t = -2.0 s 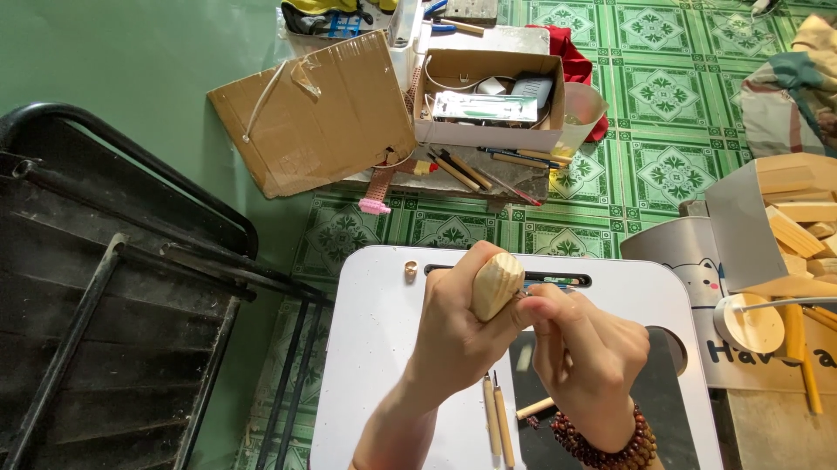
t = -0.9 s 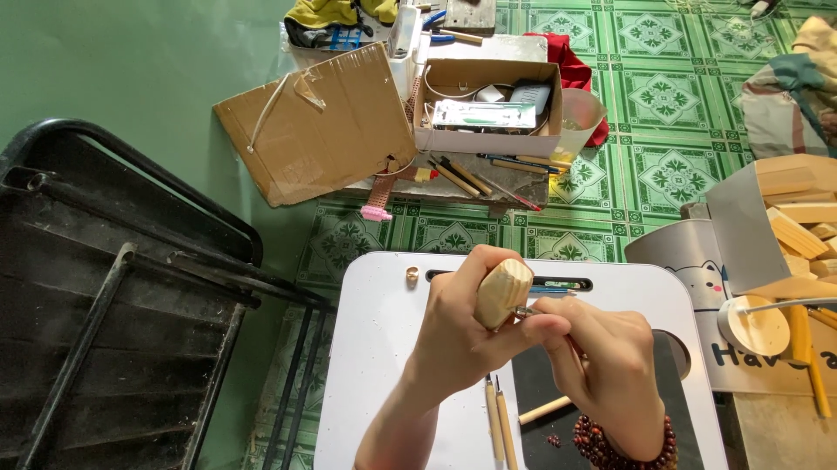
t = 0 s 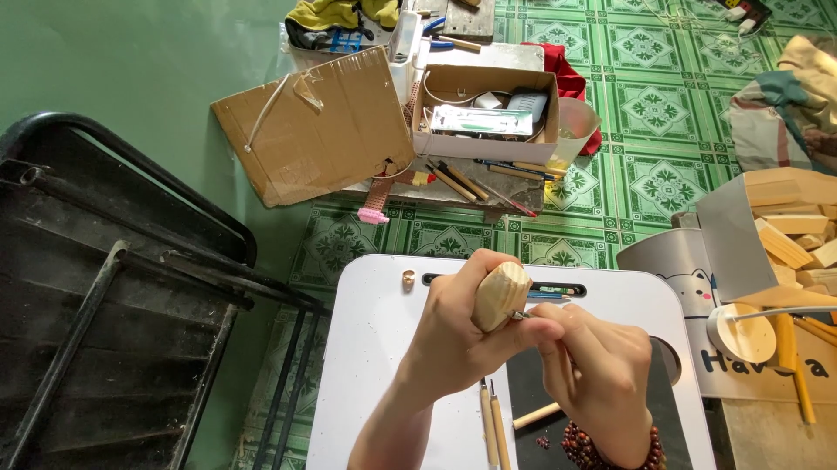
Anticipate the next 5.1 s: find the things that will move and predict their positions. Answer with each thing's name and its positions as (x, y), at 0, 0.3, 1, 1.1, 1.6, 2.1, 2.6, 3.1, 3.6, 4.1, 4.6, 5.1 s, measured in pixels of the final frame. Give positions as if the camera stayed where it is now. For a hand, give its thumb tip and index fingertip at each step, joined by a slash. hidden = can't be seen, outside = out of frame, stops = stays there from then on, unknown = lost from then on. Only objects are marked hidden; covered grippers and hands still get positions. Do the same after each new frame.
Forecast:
dark-handled carving knife: (526, 316) (523, 312) (522, 311) (522, 311) (522, 298) (528, 300) (545, 302) (522, 306) stops
left hand: (552, 335)/(516, 295) (543, 323)/(513, 294) (540, 324)/(504, 306) (541, 324)/(503, 306) (541, 309)/(498, 302) (538, 308)/(516, 276) (536, 310)/(508, 289) (542, 328)/(506, 278) (543, 328)/(509, 278) (542, 316)/(503, 288) (541, 329)/(507, 280) (537, 321)/(509, 281)
right hand: (543, 326)/(534, 317) (536, 320)/(529, 314) (534, 323)/(528, 318) (533, 321)/(526, 316) (537, 308)/(525, 303) (532, 310)/(533, 304) (544, 309)/(540, 305) (536, 320)/(526, 307) (537, 318)/(525, 309) (538, 318)/(527, 309) (534, 327)/(525, 314) (535, 320)/(527, 309)

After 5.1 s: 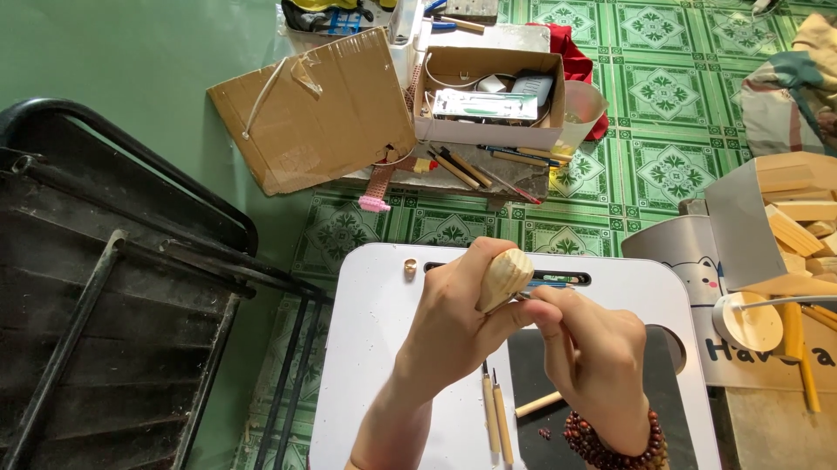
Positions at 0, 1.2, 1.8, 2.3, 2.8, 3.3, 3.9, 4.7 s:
pale wooden block: (505, 278) (500, 278) (502, 279) (509, 279) (505, 284) (501, 283) (507, 288) (511, 294)
left hand: (543, 313)/(514, 271) (544, 308)/(511, 280) (551, 314)/(515, 277) (547, 317)/(514, 268) (545, 314)/(515, 277) (557, 325)/(514, 267) (553, 329)/(517, 275) (565, 339)/(517, 280)
right hand: (540, 311)/(533, 299) (541, 307)/(535, 303) (548, 311)/(534, 301) (546, 314)/(538, 305) (544, 310)/(538, 307) (550, 317)/(539, 305) (547, 317)/(542, 310) (545, 329)/(537, 316)

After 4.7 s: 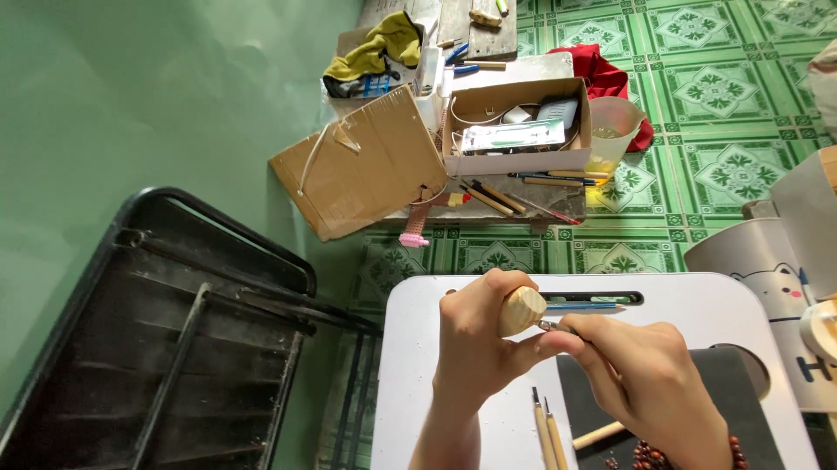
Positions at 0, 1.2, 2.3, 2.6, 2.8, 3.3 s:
dark-handled carving knife: (557, 328) (555, 312) (602, 308) (611, 307) stops
left hand: (571, 351)/(529, 298) (567, 321)/(526, 306) (497, 276)/(545, 270) (498, 274)/(556, 268) (489, 264)/(558, 271) (491, 282)/(553, 273)
right hand: (568, 345)/(561, 333) (564, 331)/(565, 323) (604, 311)/(591, 294) (616, 318)/(596, 304) (618, 312)/(599, 300) (616, 319)/(598, 299)

